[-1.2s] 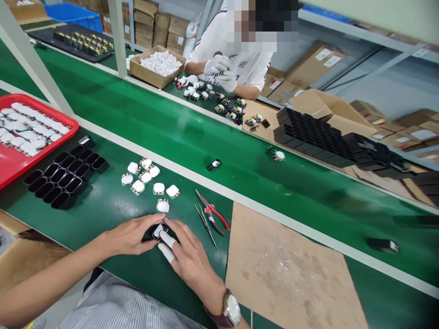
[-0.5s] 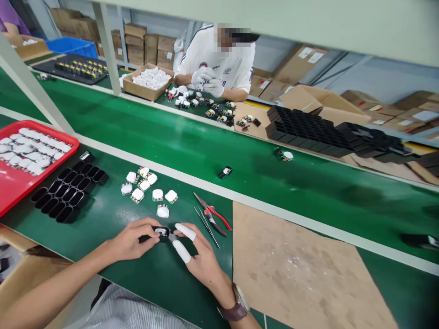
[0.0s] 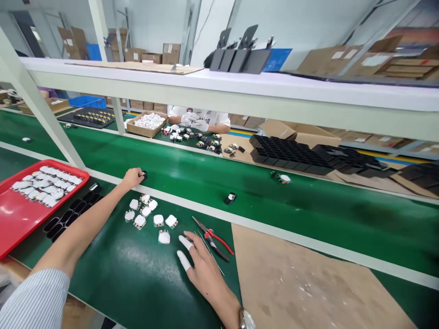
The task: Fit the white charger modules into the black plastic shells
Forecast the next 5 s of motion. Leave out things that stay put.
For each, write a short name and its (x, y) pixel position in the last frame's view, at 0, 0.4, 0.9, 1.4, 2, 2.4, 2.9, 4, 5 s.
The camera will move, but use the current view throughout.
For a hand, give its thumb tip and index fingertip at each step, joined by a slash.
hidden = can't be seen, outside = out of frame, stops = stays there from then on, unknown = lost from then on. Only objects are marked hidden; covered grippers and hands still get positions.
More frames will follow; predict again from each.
black plastic shell: (143, 175) (168, 189) stops
white charger module: (166, 209) (169, 188) stops
black plastic shell: hidden hidden hidden (161, 255) (149, 254) (147, 256) (144, 259) (144, 256) (150, 253)
white charger module: (171, 221) (170, 220) (182, 248) (183, 252) (171, 259) (165, 262) (156, 263) (152, 257) (155, 253)
left hand: (148, 172)/(145, 172) (117, 196)/(114, 191) (121, 205)/(119, 202) (164, 282)/(168, 251) (149, 271)/(164, 246) (156, 270)/(158, 243) (158, 273)/(156, 244) (158, 271)/(156, 243) (156, 274)/(161, 269)
right hand: (184, 251)/(179, 237) (179, 230)/(167, 223) (184, 254)/(181, 239) (189, 262)/(185, 247) (182, 272)/(177, 252) (179, 276)/(172, 256) (171, 278)/(163, 256) (172, 272)/(159, 260) (167, 273)/(158, 262)

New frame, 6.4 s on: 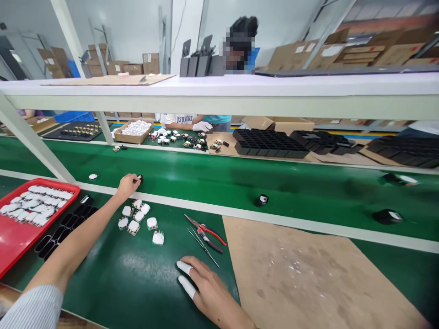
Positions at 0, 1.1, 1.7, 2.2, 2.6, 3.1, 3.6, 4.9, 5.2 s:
black plastic shell: (139, 179) (220, 195) stops
black plastic shell: hidden (135, 240) (145, 248) (148, 252) (149, 253) (150, 251) (149, 255) (148, 218) (136, 179)
white charger module: (158, 238) (173, 251) (169, 252) (156, 253) (155, 253) (154, 250) (153, 252) (151, 216) (137, 177)
left hand: (144, 179)/(141, 180) (142, 243)/(139, 247) (152, 263)/(158, 235) (151, 262)/(159, 236) (153, 263)/(159, 238) (153, 261)/(159, 236) (155, 266)/(159, 237) (147, 216)/(142, 221) (142, 182)/(136, 184)
right hand: (185, 276)/(177, 266) (177, 258)/(168, 242) (176, 259)/(172, 242) (168, 264)/(158, 242) (167, 262)/(158, 244) (166, 260)/(157, 239) (165, 265)/(159, 247) (175, 261)/(168, 248) (176, 263)/(168, 250)

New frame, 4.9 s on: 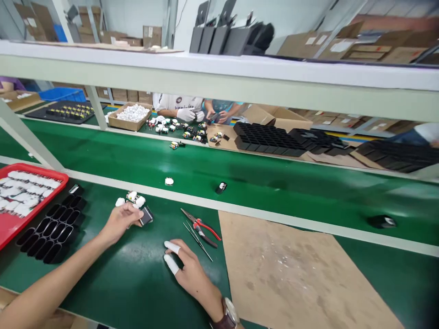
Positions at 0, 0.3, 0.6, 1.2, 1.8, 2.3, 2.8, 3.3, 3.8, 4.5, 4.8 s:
black plastic shell: (145, 216) (131, 171) (225, 190) stops
white charger module: (149, 213) (133, 168) (149, 179) stops
black plastic shell: hidden hidden hidden (61, 216) (140, 241) (142, 243) (142, 246) (143, 244) (144, 250) (145, 243) (149, 243)
white charger module: (169, 181) (169, 181) (169, 181) (152, 235) (160, 239) (140, 238) (139, 242) (142, 240) (142, 242) (146, 238) (147, 237)
left hand: (143, 209)/(137, 214) (137, 172)/(131, 174) (121, 172)/(117, 167) (84, 218)/(80, 224) (151, 263)/(150, 233) (147, 252)/(153, 227) (147, 254)/(154, 229) (149, 253)/(155, 229) (150, 261)/(156, 229) (148, 257)/(151, 260) (149, 258)/(150, 261)
right hand: (169, 255)/(163, 242) (171, 257)/(164, 244) (182, 206)/(182, 195) (167, 233)/(157, 222) (173, 249)/(168, 234) (164, 259)/(157, 240) (164, 259)/(154, 239) (161, 256)/(153, 234) (156, 261)/(154, 252) (158, 257)/(148, 246) (163, 253)/(157, 236)

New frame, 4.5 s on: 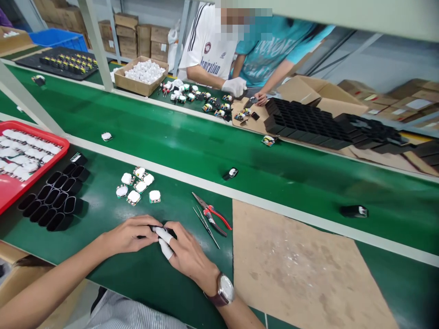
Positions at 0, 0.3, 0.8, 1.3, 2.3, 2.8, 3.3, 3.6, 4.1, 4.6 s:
black plastic shell: (155, 230) (160, 232) (153, 208) (154, 142) (214, 166) stops
white charger module: (158, 229) (160, 229) hidden hidden (216, 163) stops
black plastic shell: hidden hidden hidden hidden hidden hidden hidden (183, 251) (149, 249) (145, 246)
white charger module: (155, 196) (155, 196) (155, 196) (155, 196) (153, 199) (158, 218) (188, 232) (185, 232) (170, 238) (165, 236)
white charger module: (106, 136) (106, 136) (106, 136) (131, 157) (163, 185) stops
left hand: (155, 240)/(158, 242) (156, 240)/(157, 243) (144, 192)/(143, 197) (152, 136)/(149, 136) (156, 181)/(157, 168) unknown
right hand: (165, 239)/(156, 228) (172, 238)/(166, 220) (175, 236)/(171, 223) (176, 235)/(170, 222) (159, 209)/(148, 200) (160, 228)/(160, 220) (180, 235)/(183, 215) (184, 234)/(183, 219) (177, 240)/(172, 223) (175, 241)/(167, 227)

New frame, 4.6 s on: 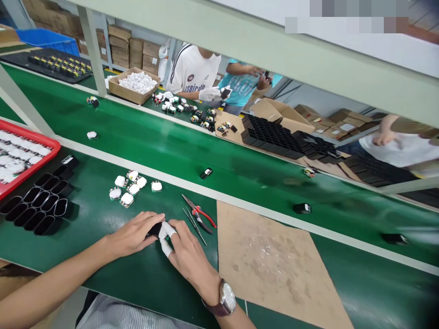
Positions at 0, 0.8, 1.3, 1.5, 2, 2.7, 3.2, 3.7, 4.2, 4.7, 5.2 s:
black plastic shell: (155, 229) (164, 221) (177, 221) (180, 197) (156, 150) (206, 169) stops
white charger module: (163, 230) (165, 222) (160, 181) (159, 170) (157, 147) (208, 167) stops
black plastic shell: hidden hidden hidden hidden hidden hidden hidden (135, 205) (151, 228) (152, 233) (153, 233)
white charger module: (156, 186) (156, 186) (156, 186) (156, 186) (156, 186) (173, 208) (172, 211) (171, 227) (174, 230) (164, 235) (162, 233)
white charger module: (92, 135) (92, 135) (92, 135) (92, 135) (124, 179) (147, 210) stops
left hand: (154, 234)/(165, 215) (155, 234)/(159, 236) (156, 218)/(152, 218) (150, 187)/(146, 192) (150, 144)/(148, 141) (146, 216)/(157, 197) (73, 176)/(68, 176) (128, 210)/(131, 211) (154, 241)/(161, 215) stops
right hand: (169, 239)/(161, 227) (165, 237)/(158, 225) (176, 235)/(172, 221) (175, 239)/(170, 227) (173, 216)/(168, 203) (178, 212)/(170, 202) (173, 216)/(170, 208) (179, 236)/(168, 226) (177, 237)/(177, 223) (171, 244)/(166, 231) (170, 242)/(162, 225)

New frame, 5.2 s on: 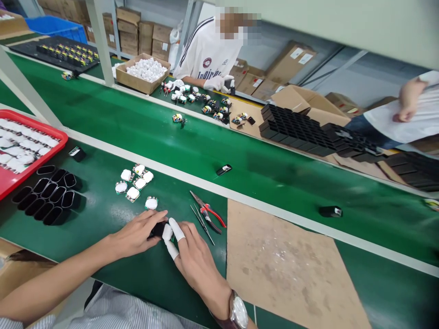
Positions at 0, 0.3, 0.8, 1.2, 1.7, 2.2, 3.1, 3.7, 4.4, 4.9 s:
black plastic shell: (158, 229) (158, 231) (153, 235) (165, 231) (172, 236) (168, 235) (171, 233) (171, 163) (167, 150) (167, 150)
white charger module: (167, 231) (166, 233) (162, 233) (167, 231) (171, 233) (169, 231) (172, 230) (169, 159) (169, 147) (169, 147)
white charger module: (151, 203) (151, 203) (151, 203) (151, 203) (151, 203) (151, 203) (151, 203) (151, 203) (151, 201) (162, 223)
black plastic shell: hidden hidden hidden hidden hidden hidden hidden hidden (60, 179) (142, 215)
metal tweezers: (202, 224) (202, 224) (202, 224) (202, 224) (192, 220) (176, 236) (184, 229) (190, 218) (202, 230) (202, 230)
left hand: (158, 234)/(169, 211) (158, 241)/(169, 212) (155, 239)/(164, 225) (157, 239)/(162, 240) (160, 241)/(161, 241) (159, 240)/(162, 242) (160, 240)/(170, 235) (151, 167)/(147, 164) (85, 181)/(76, 177) (141, 224)/(141, 223)
right hand: (176, 240)/(168, 222) (172, 245)/(167, 234) (167, 242)/(163, 231) (169, 243)/(163, 231) (201, 234)/(194, 223) (192, 250)/(183, 255) (201, 244)/(192, 245) (199, 234)/(190, 223) (153, 210)/(152, 204) (167, 228)/(163, 218)

